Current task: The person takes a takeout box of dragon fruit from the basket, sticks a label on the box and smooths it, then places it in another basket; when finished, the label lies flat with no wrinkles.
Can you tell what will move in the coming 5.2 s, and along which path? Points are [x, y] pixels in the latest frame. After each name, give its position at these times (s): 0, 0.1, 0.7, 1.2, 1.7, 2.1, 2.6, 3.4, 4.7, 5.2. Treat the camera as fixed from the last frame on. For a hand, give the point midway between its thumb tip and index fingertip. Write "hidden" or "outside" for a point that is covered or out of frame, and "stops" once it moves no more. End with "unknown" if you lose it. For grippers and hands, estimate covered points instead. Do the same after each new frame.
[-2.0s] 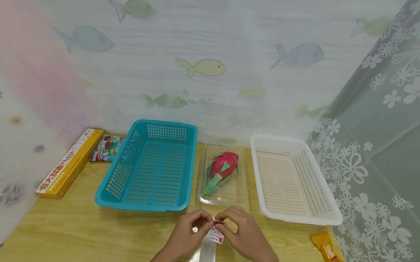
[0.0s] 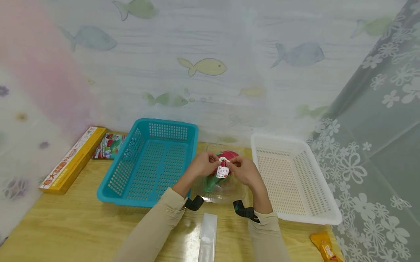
left hand: [218, 164] [218, 163] [218, 164] [217, 165] [217, 165] [217, 165] [217, 166] [217, 170] [217, 172] [222, 173]
right hand: [226, 164] [226, 163] [227, 164] [226, 165] [226, 165] [226, 166] [228, 166] [227, 169] [225, 176] [225, 175]

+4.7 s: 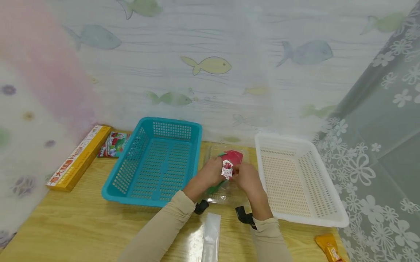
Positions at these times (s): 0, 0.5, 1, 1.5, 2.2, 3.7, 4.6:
left hand: [221, 172] [226, 173] [226, 180] [223, 184] stops
right hand: [229, 176] [229, 175] [238, 175] [237, 180] [235, 183] stops

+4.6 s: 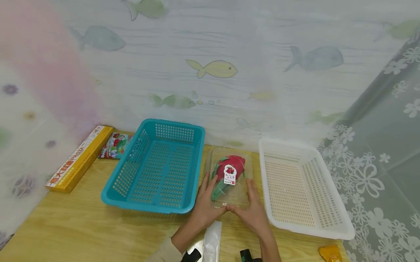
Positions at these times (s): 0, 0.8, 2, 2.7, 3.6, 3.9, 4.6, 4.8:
white and red fruit label sticker: [230, 175] [232, 172] [239, 168] [245, 167] [259, 168] [265, 168] [278, 170] [283, 170]
clear plastic box of dragon fruit: [230, 178] [231, 176] [238, 173] [244, 173] [258, 174] [264, 174] [277, 176] [281, 175]
left hand: [222, 190] [224, 188] [231, 188] [237, 187] [250, 189] [256, 189] [269, 191] [272, 190]
right hand: [235, 191] [239, 189] [247, 187] [253, 185] [268, 187] [274, 187] [288, 190] [292, 190]

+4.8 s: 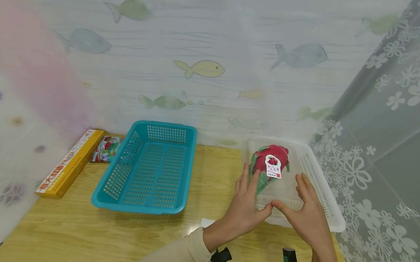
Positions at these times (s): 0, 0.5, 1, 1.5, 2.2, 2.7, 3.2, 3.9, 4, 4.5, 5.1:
white and red fruit label sticker: [273, 167] [280, 169] [283, 169] [289, 169] [293, 169] [294, 169] [291, 168] stops
clear plastic box of dragon fruit: [271, 172] [278, 174] [281, 175] [286, 174] [290, 174] [292, 174] [290, 174] stops
left hand: [263, 187] [270, 189] [274, 190] [279, 189] [282, 190] [284, 189] [283, 188] [282, 188] stops
right hand: [283, 186] [289, 189] [292, 189] [298, 188] [303, 189] [303, 187] [301, 186] [300, 186] stops

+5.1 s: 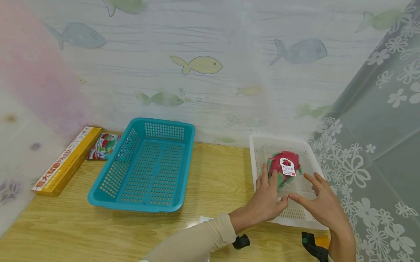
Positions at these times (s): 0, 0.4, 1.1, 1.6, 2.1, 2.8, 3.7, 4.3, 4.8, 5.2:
right hand: [296, 183] [295, 182] [294, 181] [293, 179] [291, 178] [290, 180] [290, 182] [288, 184] stops

